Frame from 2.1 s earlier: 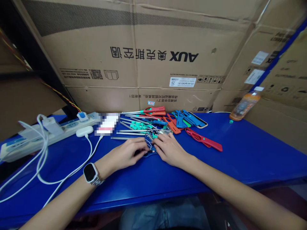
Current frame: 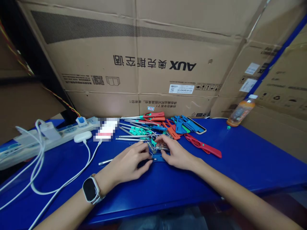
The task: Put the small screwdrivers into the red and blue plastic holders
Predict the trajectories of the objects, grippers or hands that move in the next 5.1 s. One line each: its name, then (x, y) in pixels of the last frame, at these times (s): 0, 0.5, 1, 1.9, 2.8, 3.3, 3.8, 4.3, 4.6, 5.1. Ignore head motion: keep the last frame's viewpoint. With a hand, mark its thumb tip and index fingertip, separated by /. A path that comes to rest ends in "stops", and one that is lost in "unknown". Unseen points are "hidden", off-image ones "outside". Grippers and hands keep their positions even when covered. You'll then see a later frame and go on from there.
blue plastic lower shell half: (157, 158) (159, 161) (159, 161) (159, 161) (156, 158) (151, 158) (151, 158) (150, 159) (148, 159) (154, 159)
small clear gas tank: (162, 147) (163, 146) (163, 150) (165, 158) (158, 155) hidden hidden hidden hidden (160, 156)
left hand: (151, 160)/(152, 162) (157, 148)/(156, 149) (157, 151)/(155, 152) (154, 164)/(155, 154) (151, 156)/(152, 155) (147, 153)/(149, 156) (147, 154)/(145, 158) (143, 156)/(147, 159) (143, 155)/(144, 159) (141, 155)/(143, 160)
right hand: (164, 153)/(155, 144) (161, 149)/(158, 145) (160, 153)/(157, 147) (163, 159)/(160, 156) (162, 155)/(160, 156) (153, 153)/(152, 154) (154, 152)/(153, 155) (155, 154)/(153, 156) (155, 157)/(157, 161) (157, 153)/(154, 155)

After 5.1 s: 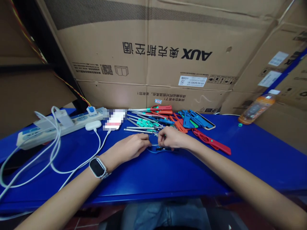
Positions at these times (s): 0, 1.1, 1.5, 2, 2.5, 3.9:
blue plastic lower shell half: (161, 149) (155, 151) (155, 151) (155, 151) (155, 151) (155, 154)
left hand: (147, 145)/(149, 150) (141, 150)/(143, 149) (141, 147)/(144, 148) (142, 146)/(146, 147) (145, 147)/(145, 148) (147, 152)/(147, 150)
right hand: (163, 145)/(160, 146) (163, 146)/(161, 147) (160, 145)/(159, 145) (149, 145)/(148, 147) (149, 147)/(148, 148) (152, 149)/(149, 150)

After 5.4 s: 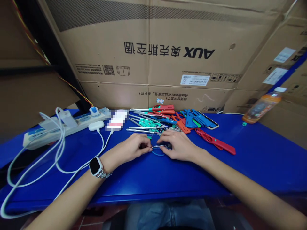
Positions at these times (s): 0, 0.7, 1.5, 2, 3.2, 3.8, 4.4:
blue plastic lower shell half: (161, 151) (162, 151) (165, 151) (163, 151) (165, 151) (168, 149) (168, 149)
long metal nozzle tube: (150, 148) (118, 153) (119, 151) hidden hidden hidden hidden
left hand: (151, 149)/(149, 151) (156, 149)/(154, 151) (153, 150)/(154, 151) (152, 150)/(155, 151) (156, 145)/(159, 148) (154, 145)/(158, 147) (150, 145)/(155, 150)
right hand: (160, 147)/(157, 146) (163, 146)/(161, 148) (166, 146)/(164, 149) (167, 150)/(165, 151) (167, 151)/(167, 153) (166, 144)/(164, 147) (165, 145)/(164, 147)

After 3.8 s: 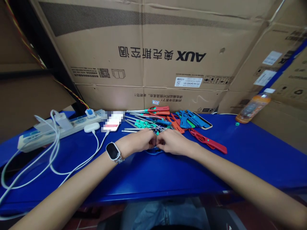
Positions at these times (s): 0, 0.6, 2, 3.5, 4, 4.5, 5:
long metal nozzle tube: hidden hidden (123, 145) (123, 145) (123, 145) (119, 146) (116, 146)
green plastic trigger: hidden hidden (163, 128) (157, 132) (156, 132) (152, 144) (152, 147)
left hand: (149, 146)/(153, 148) (145, 146)/(150, 150) (148, 137)/(149, 139) (157, 136)/(156, 137) (153, 132)/(154, 131) (149, 141)/(152, 142) (147, 144)/(150, 146)
right hand: (161, 145)/(159, 148) (160, 146)/(159, 148) (160, 131)/(160, 133) (157, 136)/(158, 137) (157, 135)/(155, 130) (161, 146)/(160, 147) (163, 150)/(165, 156)

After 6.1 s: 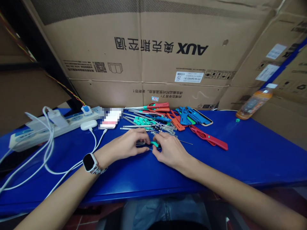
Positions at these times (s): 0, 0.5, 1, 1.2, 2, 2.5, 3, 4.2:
blue plastic lower shell half: (151, 147) (151, 147) (152, 147) (152, 147) (163, 145) (163, 145) (163, 145) (159, 148)
blue plastic upper shell half: hidden hidden hidden hidden (162, 119) (157, 116) (160, 131) (159, 145)
left hand: (149, 148)/(149, 147) (150, 149)/(149, 152) (149, 149)/(149, 151) (150, 149)/(150, 151) (151, 140)/(152, 140) (148, 123)/(150, 116) (150, 133)/(151, 127) (143, 147)/(142, 146)
right hand: (155, 146)/(153, 143) (156, 146)/(155, 144) (157, 145)/(156, 145) (157, 145)/(155, 144) (164, 122)/(162, 120) (165, 116)/(163, 118) (166, 123)/(166, 127) (163, 149)/(161, 141)

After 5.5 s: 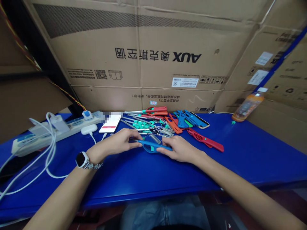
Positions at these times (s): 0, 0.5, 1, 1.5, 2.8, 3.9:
blue plastic lower shell half: (155, 149) (161, 154) (158, 151) (156, 153) stops
long metal nozzle tube: hidden (114, 147) hidden hidden (103, 160) (103, 160)
blue plastic upper shell half: (155, 146) (161, 151) (159, 149) stops
purple-handled small screwdriver: hidden hidden (167, 134) (165, 119) hidden (171, 123)
left hand: (144, 146)/(143, 143) (154, 156)/(156, 148) (152, 149)/(154, 148) (154, 152)/(153, 146) (156, 145)/(158, 143) (158, 139)/(158, 142)
right hand: (158, 150)/(166, 150) (167, 133)/(164, 139) (165, 137)/(168, 138) (161, 121)/(165, 119) unknown

